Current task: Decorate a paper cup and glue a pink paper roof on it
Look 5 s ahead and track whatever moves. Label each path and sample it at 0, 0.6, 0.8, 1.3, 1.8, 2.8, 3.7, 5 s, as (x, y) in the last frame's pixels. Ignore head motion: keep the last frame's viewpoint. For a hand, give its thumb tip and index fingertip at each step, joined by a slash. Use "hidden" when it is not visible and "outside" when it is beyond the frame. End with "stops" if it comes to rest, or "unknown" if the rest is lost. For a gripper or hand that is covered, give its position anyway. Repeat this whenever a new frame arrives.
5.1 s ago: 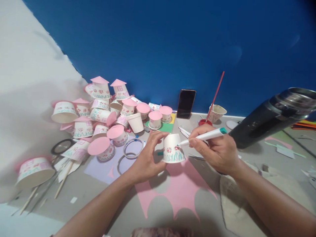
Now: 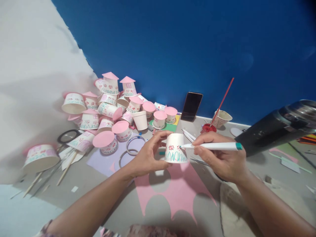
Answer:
white marker with green end: (211, 146) (211, 147) (208, 148) (210, 146) (210, 146) (210, 145) (210, 147) (206, 143)
right hand: (195, 146)/(193, 149) (194, 146)/(193, 149) (192, 148)/(191, 151) (194, 147)/(193, 150) (196, 146)/(195, 152) (195, 145)/(194, 151) (193, 148)/(192, 153) (192, 146)/(188, 133)

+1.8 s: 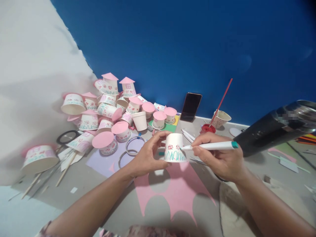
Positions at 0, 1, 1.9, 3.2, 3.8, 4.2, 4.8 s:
right hand: (195, 146)/(194, 152) (194, 145)/(193, 151) (192, 148)/(192, 153) (191, 146)/(187, 133) (193, 144)/(192, 150) stops

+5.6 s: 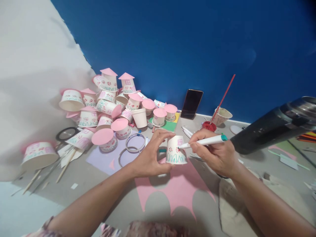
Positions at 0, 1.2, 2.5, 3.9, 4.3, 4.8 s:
white marker with green end: (203, 142) (203, 144) (210, 139) (204, 142) (214, 137) (213, 140)
right hand: (192, 143)/(191, 148) (191, 144)/(190, 148) (197, 141)/(195, 145) (192, 142)/(192, 148) (199, 137)/(199, 142) (199, 139)/(198, 145)

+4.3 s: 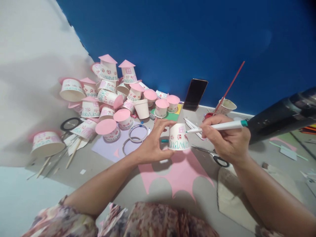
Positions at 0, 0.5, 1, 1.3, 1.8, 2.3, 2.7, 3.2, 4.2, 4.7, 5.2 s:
white marker with green end: (217, 127) (217, 129) (212, 134) (207, 134) (215, 131) (213, 131) (215, 129) (214, 130) (218, 129) (217, 129) (220, 130)
right hand: (203, 127)/(202, 132) (202, 129)/(201, 134) (198, 134)/(197, 139) (195, 134)/(194, 140) (202, 131)/(201, 137) (200, 131)/(200, 136) (202, 130)/(202, 134) (201, 131)/(200, 135) (205, 128)/(204, 134) stops

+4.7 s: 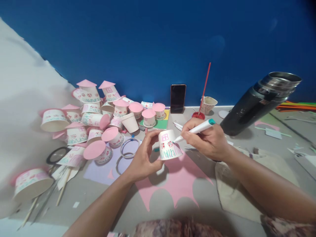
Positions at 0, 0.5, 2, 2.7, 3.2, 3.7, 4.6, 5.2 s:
white paper cup with drawn flowers and grass: (168, 145) (168, 145) (170, 147) (169, 144) (168, 139) (175, 134) (177, 136) (177, 136)
white marker with green end: (194, 131) (196, 131) (192, 136) (204, 120) (198, 112) (194, 106) (197, 126) (196, 130)
left hand: (165, 160)/(164, 133) (166, 159)/(163, 133) (167, 163)/(167, 136) (164, 158)/(163, 131) (162, 150)/(158, 128) (171, 143)/(171, 125) (177, 108)/(165, 92) (183, 103)/(167, 85)
right hand: (184, 133)/(185, 138) (184, 134)/(185, 140) (181, 139)/(181, 144) (192, 122)/(189, 124) (189, 116)/(186, 109) (189, 114)/(185, 103) (199, 130)/(195, 127) (198, 134)/(194, 131)

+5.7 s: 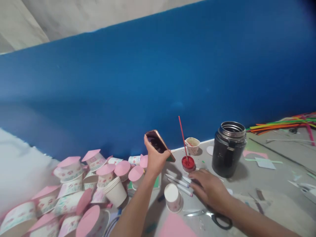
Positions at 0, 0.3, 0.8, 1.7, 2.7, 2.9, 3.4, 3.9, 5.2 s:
white marker with green end: (189, 180) (195, 188) (195, 188) (195, 188) (195, 188) (195, 188) hidden hidden hidden
smartphone: (159, 145) (159, 156) (156, 159) (174, 153) (172, 156) (172, 155) (171, 153) (169, 156) (169, 158)
left hand: (168, 149)/(147, 134) (172, 163)/(145, 140) (169, 167)/(141, 144) (154, 159)/(157, 154) (147, 152)/(158, 163) (150, 153)/(158, 165) (176, 168)/(164, 154) (175, 167)/(164, 156) (153, 157)/(156, 154)
right hand: (192, 181)/(188, 177) (170, 159)/(165, 154) (162, 166)/(161, 164) (182, 142)/(161, 153) (179, 145)/(159, 158) (180, 146)/(160, 157) (181, 144)/(163, 152) (179, 146)/(162, 151) (178, 147)/(160, 158)

